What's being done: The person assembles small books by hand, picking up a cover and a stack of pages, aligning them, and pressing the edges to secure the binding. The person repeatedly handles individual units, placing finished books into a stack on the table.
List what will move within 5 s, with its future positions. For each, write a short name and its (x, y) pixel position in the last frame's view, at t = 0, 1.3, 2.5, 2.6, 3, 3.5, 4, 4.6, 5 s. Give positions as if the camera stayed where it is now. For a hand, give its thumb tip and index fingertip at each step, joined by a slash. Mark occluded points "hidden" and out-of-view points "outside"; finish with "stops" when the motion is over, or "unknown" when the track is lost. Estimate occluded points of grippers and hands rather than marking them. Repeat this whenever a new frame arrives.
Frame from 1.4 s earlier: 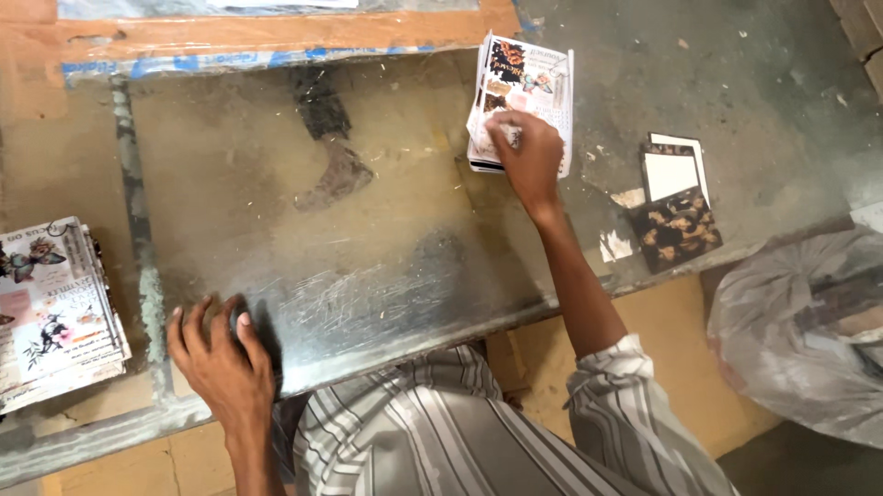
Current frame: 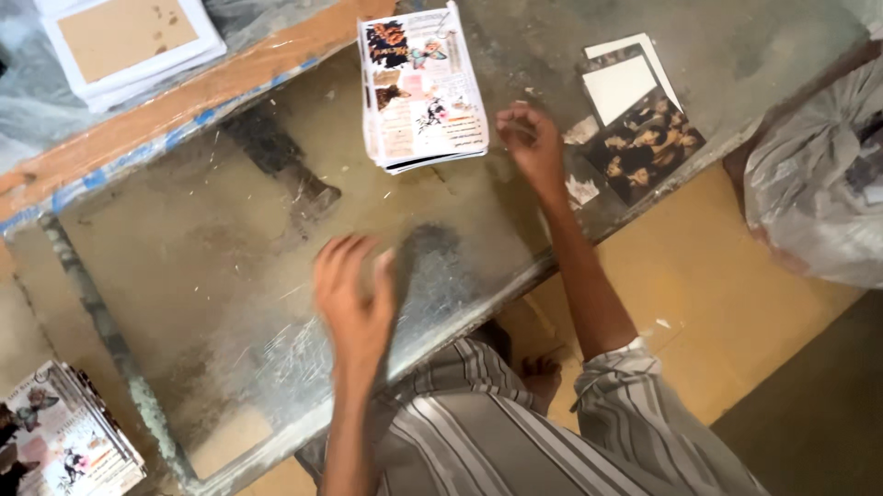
printed paper cover with cardboard backing: (422, 85) (419, 71) (417, 96) (416, 101) (417, 107) (423, 113) (421, 119) (422, 110) (290, 76)
left hand: (385, 262)/(373, 244) (447, 126)/(451, 134) (464, 174)/(464, 163) (464, 178)/(464, 167) (468, 175)/(467, 165) (467, 174)/(466, 165) (467, 180)/(467, 171) (431, 128)/(428, 122) (205, 89)/(232, 74)
right hand: (502, 126)/(509, 112) (475, 152)/(479, 132) (471, 175)/(481, 162) (468, 173)/(478, 161) (472, 172)/(482, 164) (473, 176)/(481, 169) (474, 179)/(482, 171) (493, 173)/(501, 168) (505, 170)/(516, 158)

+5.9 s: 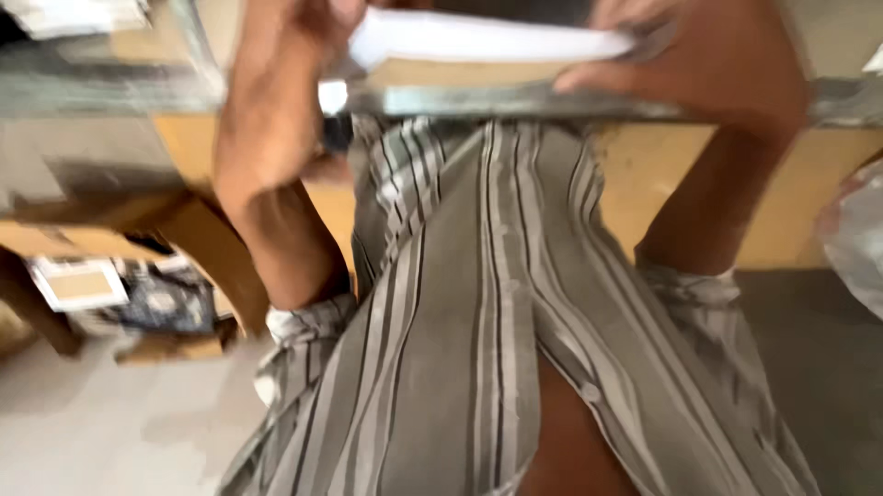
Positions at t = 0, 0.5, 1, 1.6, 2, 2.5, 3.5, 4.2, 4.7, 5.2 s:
printed paper cover with cardboard backing: (490, 55) (484, 142) (481, 175) (457, 187) (453, 180) (449, 201) (458, 186) (456, 172) (462, 182) (457, 190)

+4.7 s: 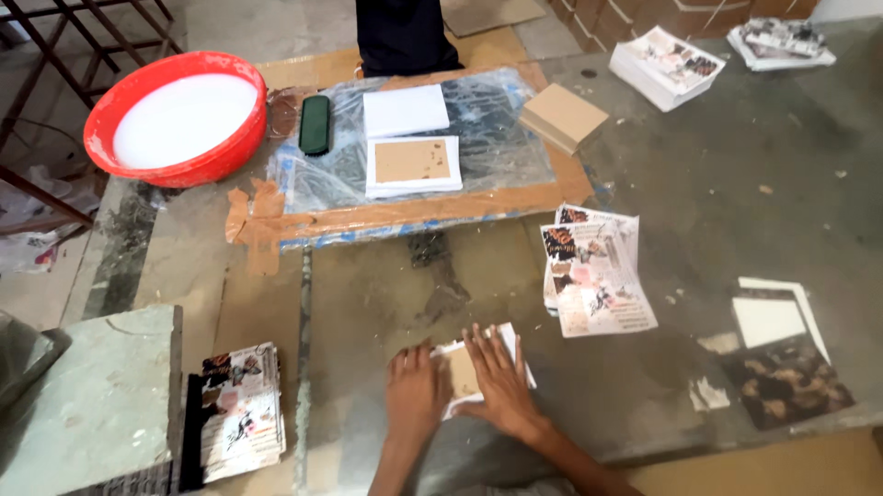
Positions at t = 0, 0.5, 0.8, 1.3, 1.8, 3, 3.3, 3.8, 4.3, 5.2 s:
printed paper cover with cardboard backing: (466, 372) (463, 380) (466, 370) (473, 364) (474, 371) (476, 373) (468, 369) (464, 378) (451, 357) (488, 360)
left hand: (442, 369)/(424, 346) (446, 345)/(426, 350) (450, 350)/(448, 360) (439, 327)/(455, 333) (440, 324)/(450, 334) (456, 334)/(462, 332) (450, 250)/(447, 236) (492, 283)/(491, 260) (486, 307)/(495, 285) (453, 407)/(451, 377)
right hand: (451, 414)/(470, 332) (456, 405)/(509, 326) (490, 359)/(545, 314) (514, 310)/(493, 318) (493, 321)/(489, 322) (479, 367)/(473, 323) (471, 362)/(474, 329) (467, 367)/(515, 307) (463, 350)/(503, 308) (499, 342)/(529, 313)

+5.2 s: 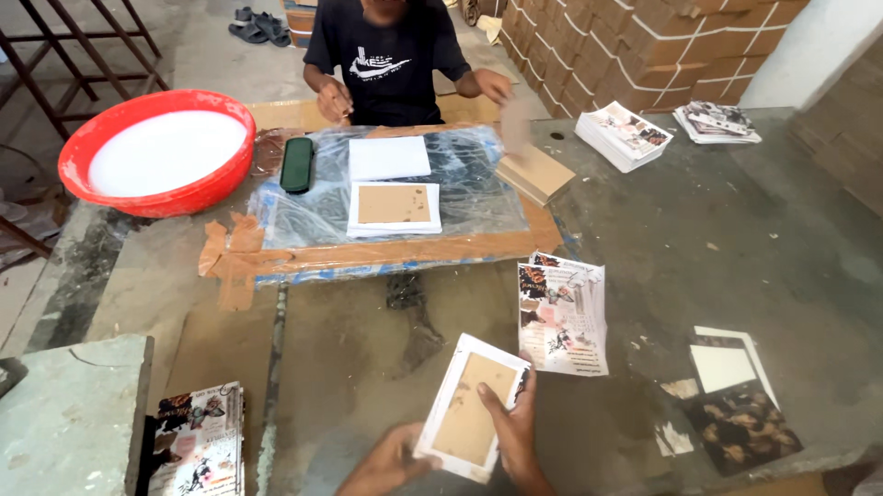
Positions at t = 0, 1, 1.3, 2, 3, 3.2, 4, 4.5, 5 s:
printed paper cover with cardboard backing: (472, 406) (439, 442) (441, 441) (443, 455) (444, 449) (443, 447) (445, 452) (442, 442) (405, 401)
left hand: (436, 457)/(434, 425) (406, 391)/(417, 402) (415, 398)/(422, 397) (414, 424)/(414, 395) (409, 409)/(417, 395) (390, 332)/(392, 319) (451, 340)/(459, 310) (433, 335)/(427, 321) (379, 398)/(388, 386)
right hand: (484, 388)/(512, 359) (461, 379)/(455, 395) (456, 382)/(447, 393) (456, 407)/(452, 394) (445, 437)/(438, 406) (446, 435)/(454, 413) (445, 432)/(481, 373) (435, 467)/(475, 386) (467, 451)/(502, 404)

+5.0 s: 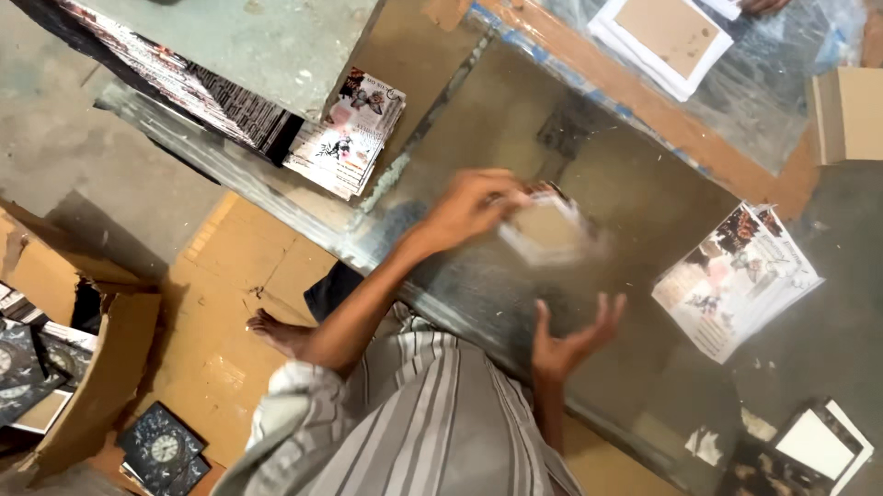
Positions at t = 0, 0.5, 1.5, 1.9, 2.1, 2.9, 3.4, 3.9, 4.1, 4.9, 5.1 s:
printed paper cover with cardboard backing: (548, 225) (330, 166) (355, 151) stops
printed paper cover with cardboard backing: (724, 287) (724, 287) (589, 315) (528, 304) (526, 286) (534, 263) (546, 263) (532, 296) (536, 296) (547, 265) (542, 277)
left hand: (508, 205)/(519, 201) (347, 221)/(322, 187) (556, 275)/(612, 215) (505, 282)/(543, 283) (515, 257)/(548, 258) (474, 228)/(496, 215) (538, 231)/(519, 226) (519, 262)/(562, 231) (519, 278)/(556, 273) (481, 234)/(501, 211) (538, 250)/(543, 226)
right hand: (537, 301)/(601, 292) (595, 308)/(648, 303) (679, 331)/(681, 324) (570, 310)/(568, 291) (568, 281)/(577, 267) (562, 279)/(607, 249) (528, 283)/(618, 238) (567, 323)/(569, 309) (575, 300)/(580, 278) (576, 297)/(613, 278) (521, 298)/(571, 262)

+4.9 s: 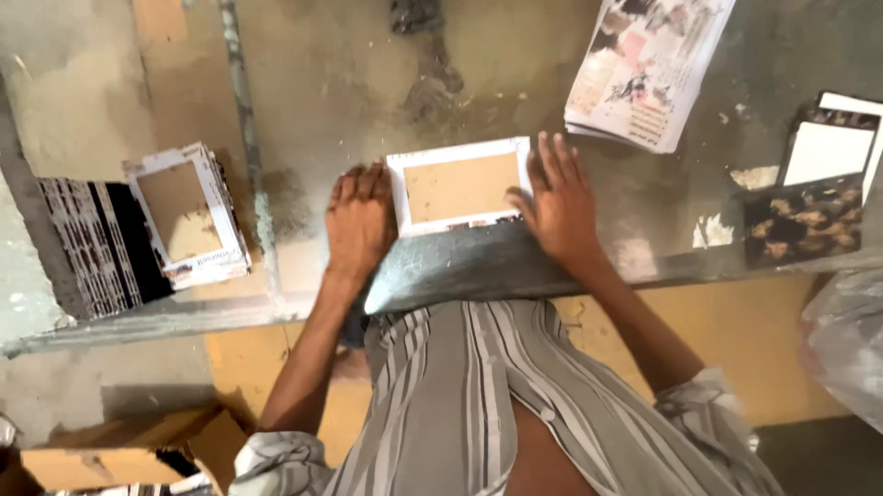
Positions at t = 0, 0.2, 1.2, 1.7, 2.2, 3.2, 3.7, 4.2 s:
printed paper cover with cardboard backing: (459, 186) (464, 199) (478, 204) (471, 203) (467, 200) (460, 209) (459, 214) (461, 219)
left hand: (380, 199)/(382, 165) (444, 175)/(432, 149) (437, 139)/(452, 165) (434, 137)/(446, 151) (442, 140)/(446, 137) (447, 177)/(455, 143) (447, 174)/(449, 157) (501, 117)/(504, 71)
right hand: (507, 195)/(530, 153) (460, 231)/(481, 165) (536, 138)/(508, 144) (518, 137)/(505, 146) (497, 140)/(497, 144) (466, 188)/(464, 134) (462, 191)/(460, 154) (462, 201)/(501, 133)

